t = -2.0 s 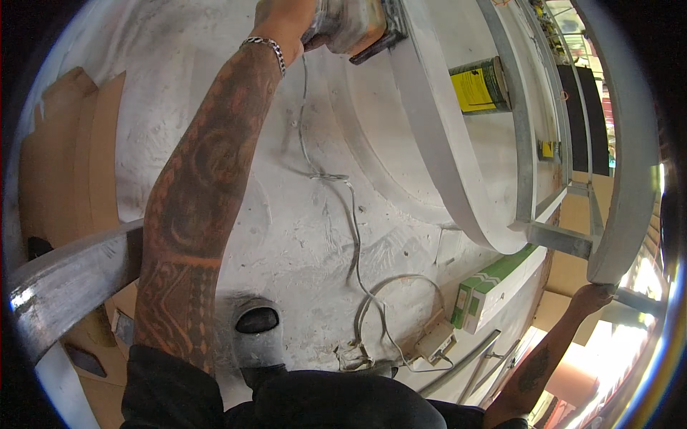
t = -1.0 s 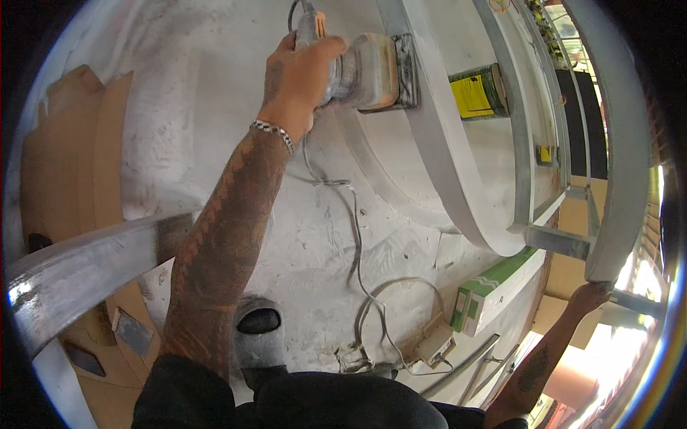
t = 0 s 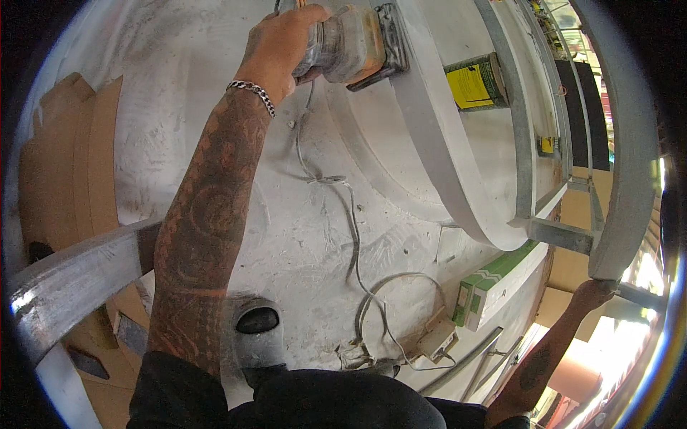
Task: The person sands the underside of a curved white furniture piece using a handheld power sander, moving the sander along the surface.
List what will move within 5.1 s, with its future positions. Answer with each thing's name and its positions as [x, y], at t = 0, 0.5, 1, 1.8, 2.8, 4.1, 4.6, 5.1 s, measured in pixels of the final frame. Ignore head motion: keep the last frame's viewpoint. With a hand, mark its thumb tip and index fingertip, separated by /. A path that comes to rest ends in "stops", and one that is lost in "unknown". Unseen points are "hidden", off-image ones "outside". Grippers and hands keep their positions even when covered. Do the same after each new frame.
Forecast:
grey and orange power sander: [339, 45] [338, 52] [340, 55] [335, 60] [332, 21] [336, 22] [344, 48] [370, 115]
left hand: [324, 9]/[330, 17] [329, 16]/[319, 23] [326, 23]/[312, 27] [320, 24]/[315, 30] outside outside [317, 8]/[325, 15] [358, 93]/[327, 79]

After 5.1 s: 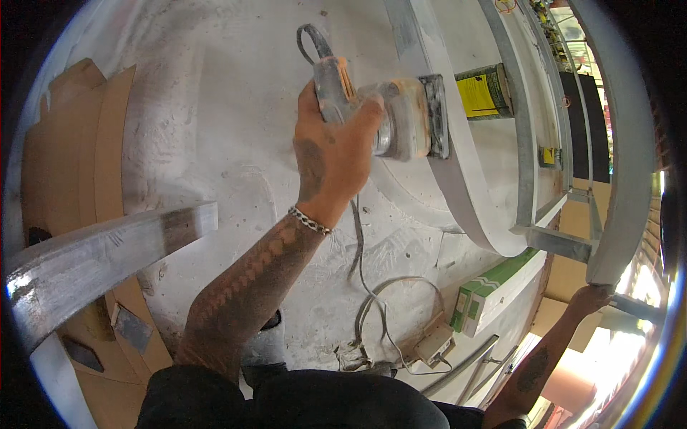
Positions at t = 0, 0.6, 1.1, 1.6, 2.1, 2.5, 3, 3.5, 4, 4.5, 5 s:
grey and orange power sander: [384, 118] [358, 41] [361, 33] [355, 29] [356, 32] [359, 41] [363, 51] [370, 70] [389, 137] [389, 111] [369, 62]
left hand: [374, 96]/[344, 81] [338, 4]/[343, 12] outside/[350, 2] outside outside outside/[346, 9] [337, 11]/[339, 21] [353, 39]/[330, 40] [389, 145]/[341, 112] [381, 104]/[335, 73] [354, 31]/[324, 29]

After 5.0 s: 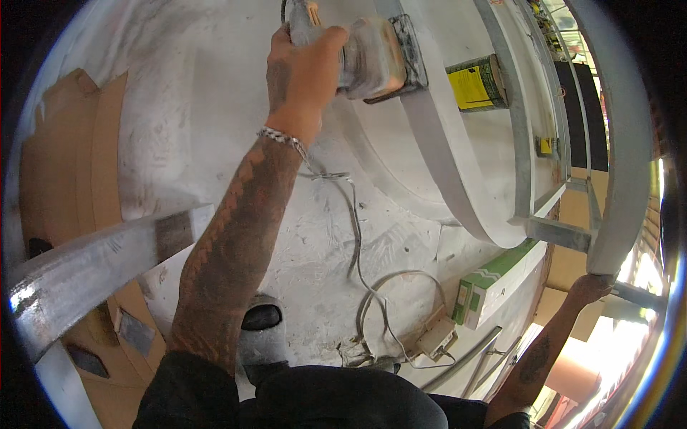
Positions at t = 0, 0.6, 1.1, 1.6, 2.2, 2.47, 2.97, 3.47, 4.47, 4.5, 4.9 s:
grey and orange power sander: [359, 60] [380, 140] [362, 68] [361, 98] [363, 96] [354, 79] [345, 54] [358, 84] [353, 52] [350, 49] [350, 62]
left hand: [341, 30]/[313, 29] [380, 153]/[329, 115] [352, 47]/[315, 39] [348, 89]/[321, 82] [340, 80]/[300, 86] [334, 65]/[314, 75] [325, 52]/[295, 43] [345, 105]/[304, 72] [329, 57]/[298, 43] [326, 50]/[298, 41] [322, 61]/[295, 59]
right hand: [602, 271]/[611, 270] [601, 262]/[611, 256] [598, 293]/[613, 289] [397, 134]/[351, 138] [376, 84]/[349, 83] [357, 66]/[330, 71] [360, 33]/[329, 39] [380, 67]/[351, 74] [374, 38]/[348, 43] [371, 33]/[346, 40] [374, 45]/[352, 53]

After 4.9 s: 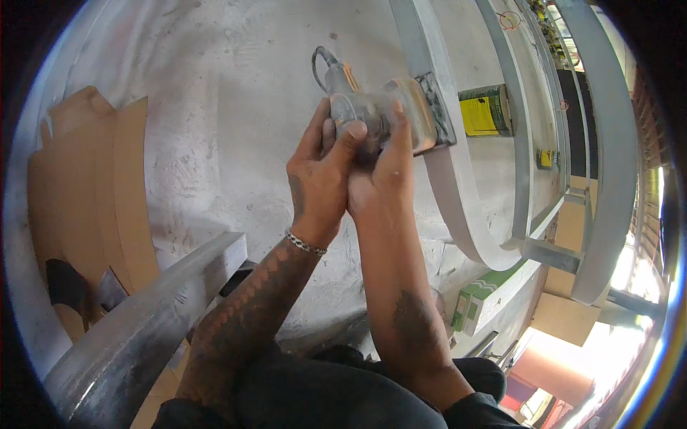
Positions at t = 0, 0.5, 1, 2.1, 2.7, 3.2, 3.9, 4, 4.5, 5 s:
grey and orange power sander: [382, 116] [399, 165] [411, 213] [379, 109] [372, 79] [377, 71] [388, 103] [386, 109] [403, 166] [405, 217]
left hand: [362, 123]/[328, 103] [391, 200]/[339, 148] [413, 262]/[370, 192] [348, 111]/[333, 97] [332, 88]/[323, 74] [336, 82]/[335, 66] [356, 120]/[335, 100] [356, 130]/[332, 106] [389, 211]/[344, 157] [399, 267]/[371, 214]
right hand: [406, 102]/[381, 100] [424, 163]/[394, 154] [442, 222]/[414, 206] [399, 96]/[374, 91] [361, 69]/[370, 61] [398, 61]/[373, 60] [405, 87]/[379, 86] [406, 95]/[378, 92] [420, 162]/[392, 154] [430, 221]/[399, 213]

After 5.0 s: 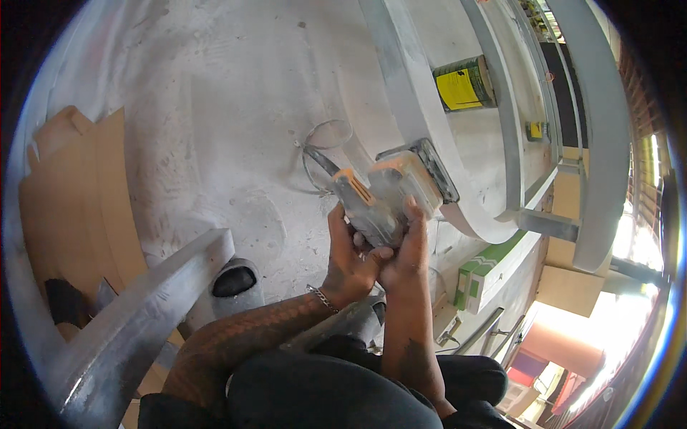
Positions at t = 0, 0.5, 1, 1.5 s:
grey and orange power sander: [389, 195] [379, 166] [349, 81] [338, 47]
left hand: [387, 247]/[353, 195] [373, 219]/[330, 165] [319, 102]/[294, 84] [293, 53]/[307, 50]
right hand: [415, 196]/[382, 191] [404, 163]/[373, 158] [364, 61]/[340, 63] [349, 30]/[330, 24]

